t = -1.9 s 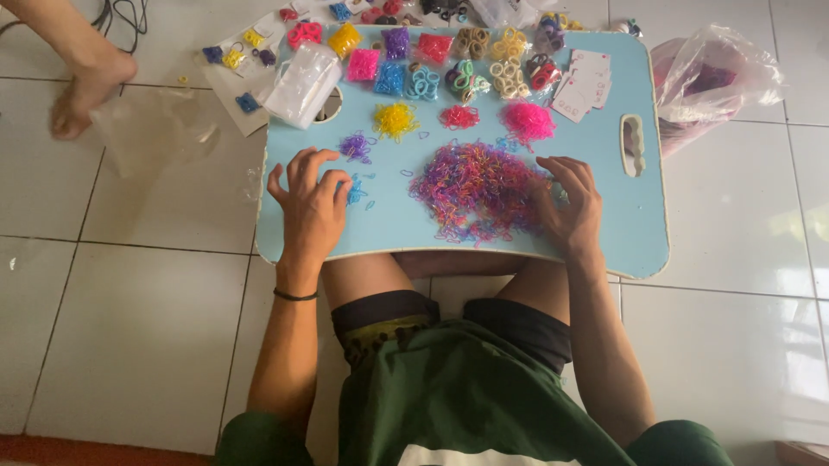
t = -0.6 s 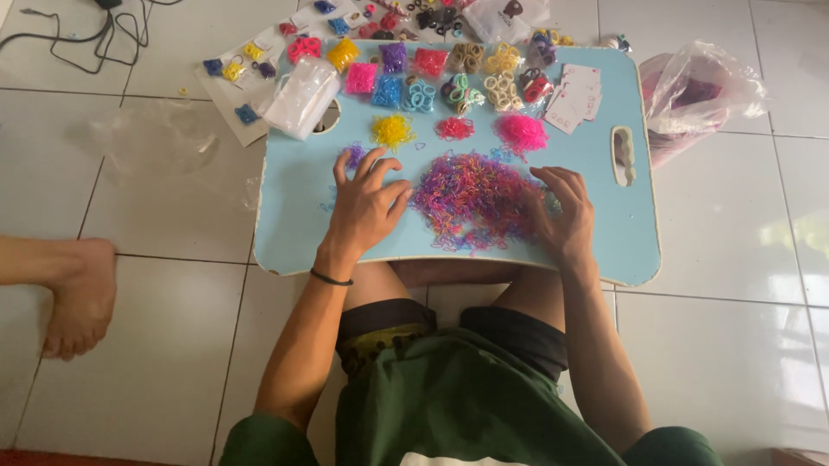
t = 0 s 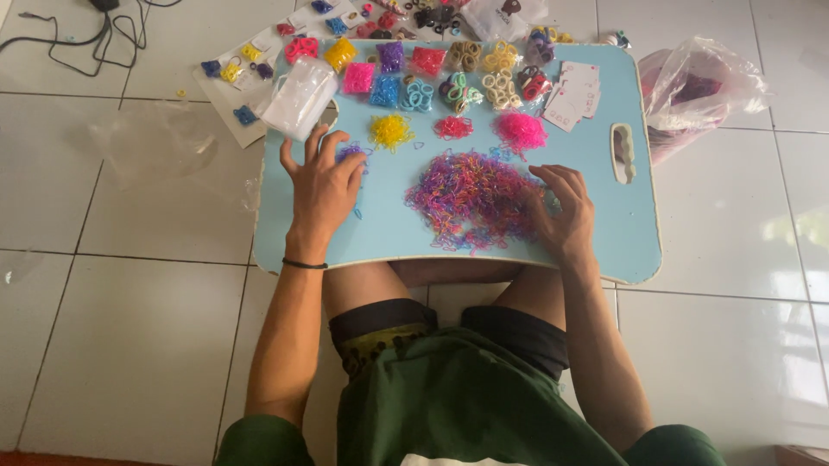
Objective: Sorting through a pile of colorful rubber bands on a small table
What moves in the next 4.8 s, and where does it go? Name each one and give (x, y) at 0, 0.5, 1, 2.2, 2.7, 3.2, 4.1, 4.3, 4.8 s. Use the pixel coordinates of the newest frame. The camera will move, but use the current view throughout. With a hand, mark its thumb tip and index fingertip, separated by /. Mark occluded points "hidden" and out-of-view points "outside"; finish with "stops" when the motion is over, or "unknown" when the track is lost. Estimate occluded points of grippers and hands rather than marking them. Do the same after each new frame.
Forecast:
left hand: (358, 167)/(363, 160) (393, 167)/(417, 160) (340, 171)/(357, 157) (346, 164)/(342, 166) (344, 165)/(339, 167) (341, 190)/(339, 191) (336, 196)/(333, 197) (335, 196)/(329, 198) (330, 199)/(329, 198)

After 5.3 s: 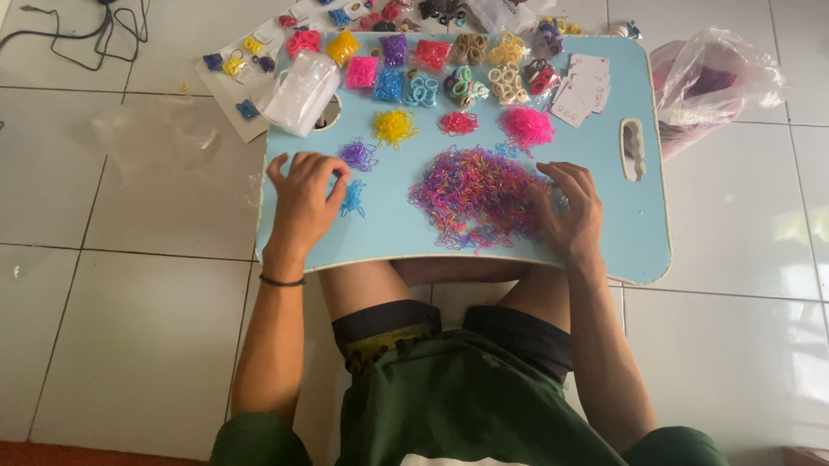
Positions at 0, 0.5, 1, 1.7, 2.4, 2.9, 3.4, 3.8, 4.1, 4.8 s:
left hand: (344, 179)/(345, 173) (377, 121)/(385, 111) (435, 179)/(436, 168) (403, 178)/(408, 168) (403, 179)/(408, 168) (393, 195)/(397, 185) (376, 176)/(397, 166) (384, 181)/(403, 164) (405, 160)/(419, 152) (401, 172)/(403, 170)

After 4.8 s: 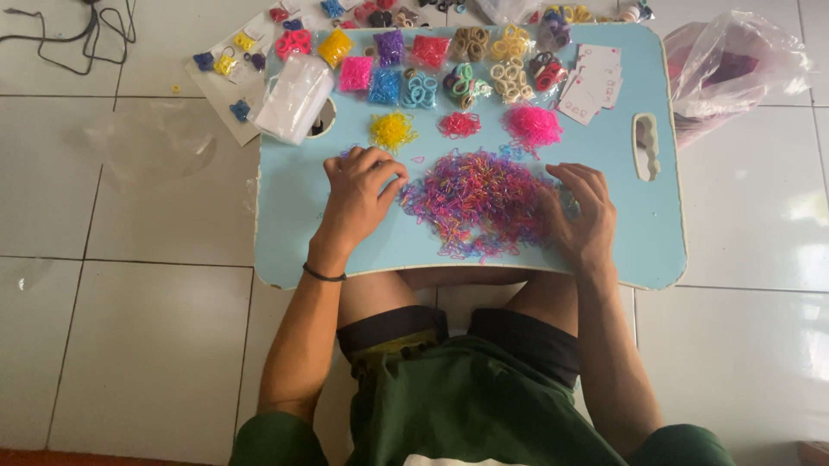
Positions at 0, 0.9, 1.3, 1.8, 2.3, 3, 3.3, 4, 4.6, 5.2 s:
pink rubber band: (418, 159) (422, 155) (478, 126) (534, 103) hidden hidden hidden hidden hidden hidden
left hand: (400, 180)/(403, 179) (417, 160)/(413, 157) (474, 120)/(463, 124) (529, 105)/(530, 101) (489, 111)/(485, 108) (421, 130)/(436, 113) (401, 189)/(404, 177) (396, 192)/(393, 192) (396, 197)/(395, 197) (398, 206)/(397, 198)

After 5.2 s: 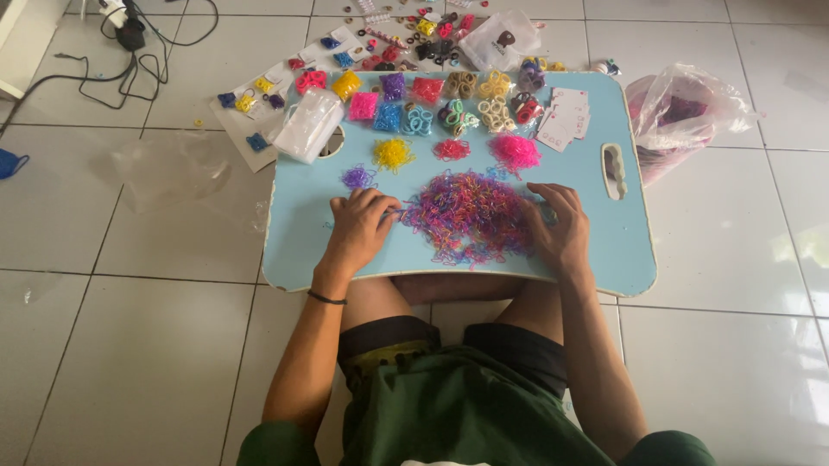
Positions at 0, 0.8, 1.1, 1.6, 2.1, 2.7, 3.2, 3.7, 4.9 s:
left hand: (395, 217)/(395, 210) (394, 229)/(396, 218) (396, 220)/(396, 216) (390, 212)/(391, 207) (332, 205)/(334, 197) (323, 211)/(324, 207) (344, 182)/(342, 181) (343, 175)/(350, 164) (384, 210)/(388, 207)

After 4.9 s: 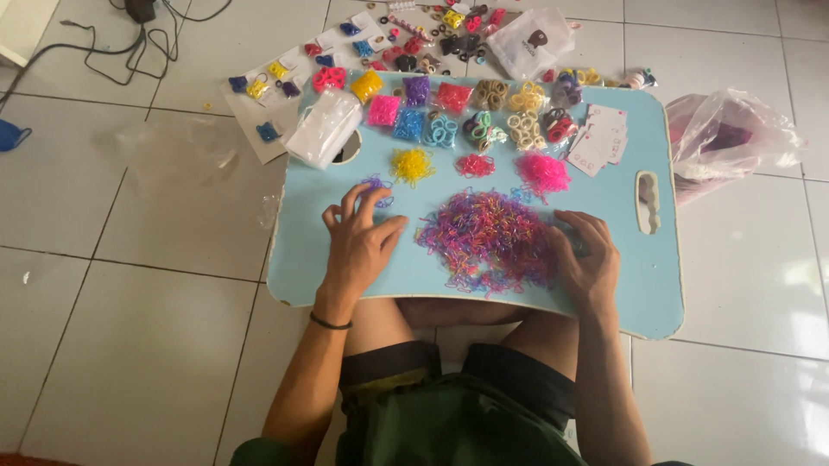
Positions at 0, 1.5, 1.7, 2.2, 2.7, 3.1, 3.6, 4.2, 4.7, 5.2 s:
blue rubber band: hidden hidden hidden hidden hidden (429, 209) (390, 226) (390, 226) (388, 229) hidden
left hand: (398, 228)/(403, 225) (391, 235)/(394, 219) (381, 237)/(383, 225) (384, 247)/(378, 223) (408, 221)/(415, 210) (408, 205)/(426, 212) (349, 235)/(370, 232) (374, 236)/(364, 233) (393, 241)/(386, 235) (384, 246)/(380, 226)

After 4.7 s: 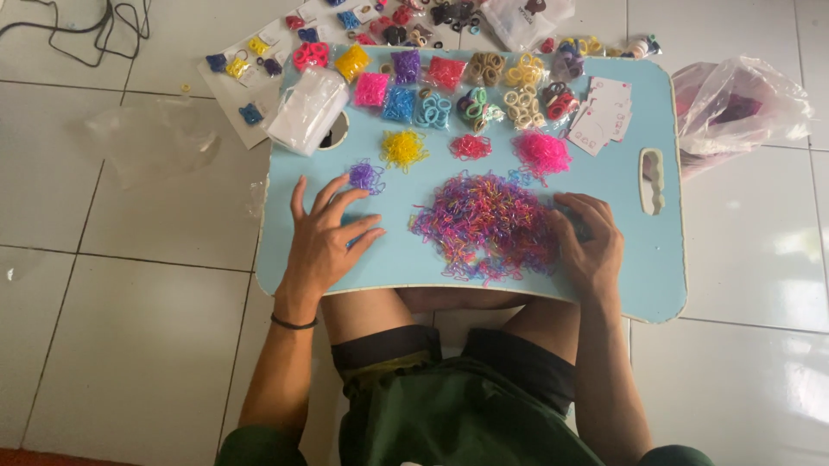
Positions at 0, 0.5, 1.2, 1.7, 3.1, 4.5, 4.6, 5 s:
left hand: (384, 231)/(377, 225) (375, 237)/(370, 215) (427, 219)/(432, 198) (479, 207)/(493, 196) (438, 197)/(441, 190) (430, 196)/(436, 191) (424, 198)/(430, 193) (403, 186)/(406, 180)

